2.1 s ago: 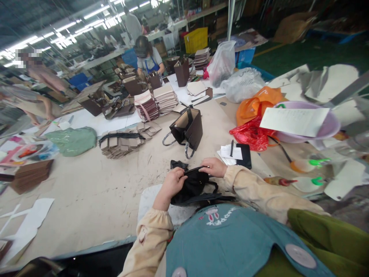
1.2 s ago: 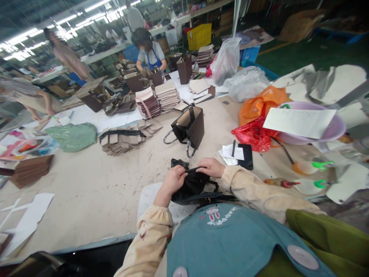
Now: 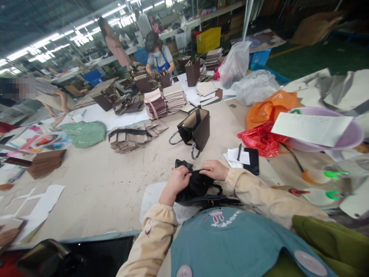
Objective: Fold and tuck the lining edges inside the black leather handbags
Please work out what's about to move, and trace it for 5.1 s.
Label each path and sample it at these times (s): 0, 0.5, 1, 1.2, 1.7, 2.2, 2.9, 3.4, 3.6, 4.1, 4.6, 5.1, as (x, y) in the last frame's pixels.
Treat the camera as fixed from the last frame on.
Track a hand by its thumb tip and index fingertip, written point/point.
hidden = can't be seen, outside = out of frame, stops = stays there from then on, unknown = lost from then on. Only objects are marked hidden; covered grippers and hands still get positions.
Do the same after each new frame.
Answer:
left hand: (190, 174)/(189, 179) (190, 175)/(189, 178) (189, 180)/(186, 184) (184, 179)/(182, 185) (186, 175)/(184, 178) (184, 173)/(183, 178) (184, 172)/(183, 177) (184, 171)/(183, 176) (184, 171)/(183, 176) (184, 171)/(183, 178) (185, 172)/(183, 177) (185, 176)/(183, 180)
right hand: (200, 172)/(202, 175) (197, 173)/(196, 171) (199, 169)/(200, 170) (198, 168)/(201, 170) (198, 169)/(201, 171) (198, 169)/(201, 171) (197, 169)/(202, 171) (197, 168)/(202, 171) (197, 169)/(202, 171) (191, 170)/(195, 171) stops

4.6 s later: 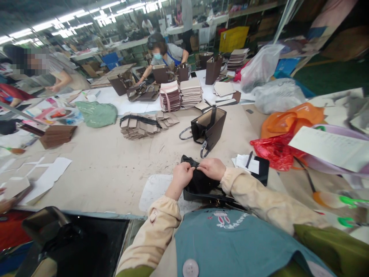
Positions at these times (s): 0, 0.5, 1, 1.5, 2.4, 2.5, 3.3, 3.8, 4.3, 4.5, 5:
left hand: (193, 168)/(191, 173) (193, 172)/(191, 176) (189, 170)/(189, 174) (189, 169)/(189, 173) (189, 168)/(189, 171) (189, 167)/(189, 171) (188, 175)/(187, 177) (185, 169)/(184, 174) stops
right hand: (198, 167)/(202, 170) (197, 168)/(201, 171) (197, 169)/(201, 171) (197, 169)/(201, 172) (207, 168)/(211, 170) (209, 168)/(212, 170) (195, 168)/(199, 169) (195, 167)/(199, 169) (194, 165)/(199, 168) (194, 165)/(199, 167) (189, 168)/(193, 168)

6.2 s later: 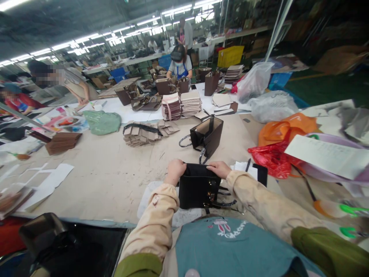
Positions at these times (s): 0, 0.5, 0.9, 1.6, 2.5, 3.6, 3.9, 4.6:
black leather handbag: (199, 187) (196, 187) (198, 190) (193, 205) (187, 227) (190, 247) (197, 244) (204, 236)
left hand: (185, 165)/(183, 168) (182, 172)/(180, 178) (185, 172)/(181, 178) (182, 184)/(177, 191) (177, 201)/(172, 206) (185, 212)/(187, 206) (190, 209)/(192, 201) (198, 196)/(195, 197)
right hand: (207, 167)/(208, 170) (208, 174)/(209, 179) (210, 178)/(209, 179) (208, 191)/(209, 193) (195, 216)/(203, 221) (196, 219)/(201, 219) (203, 215)/(207, 217) (209, 208)/(215, 215)

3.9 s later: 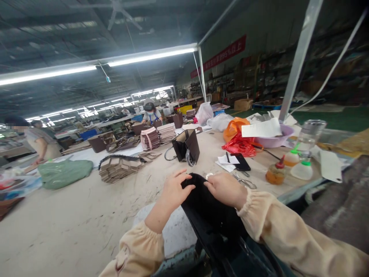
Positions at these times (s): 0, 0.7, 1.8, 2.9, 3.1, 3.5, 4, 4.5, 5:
black leather handbag: (214, 222) (218, 209) (218, 207) (212, 220) (214, 221) (219, 218) stops
left hand: (193, 185)/(192, 178) (196, 174)/(194, 178) (194, 173)/(194, 177) (185, 188)/(185, 174) (186, 187)/(185, 176) (197, 179)/(194, 178) (195, 177)/(197, 178) (197, 178)/(199, 179) (199, 176)/(199, 176)
right hand: (206, 183)/(211, 189) (209, 177)/(218, 185) (199, 172)/(206, 175) (203, 173)/(209, 178) (204, 172)/(210, 178) (207, 172)/(212, 177) stops

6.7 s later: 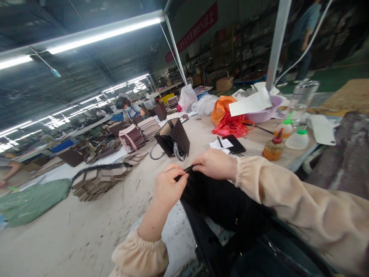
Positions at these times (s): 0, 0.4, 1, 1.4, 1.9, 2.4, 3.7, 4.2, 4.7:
black leather handbag: (222, 223) (223, 222) (224, 223) (224, 222) (225, 221) (225, 221) hidden hidden (222, 210)

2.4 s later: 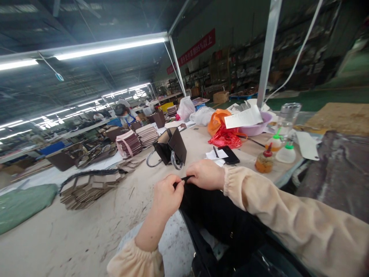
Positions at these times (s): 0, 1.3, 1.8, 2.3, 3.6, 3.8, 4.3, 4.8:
black leather handbag: (219, 232) hidden hidden (216, 221) (217, 221) (218, 223) (221, 228) (218, 230)

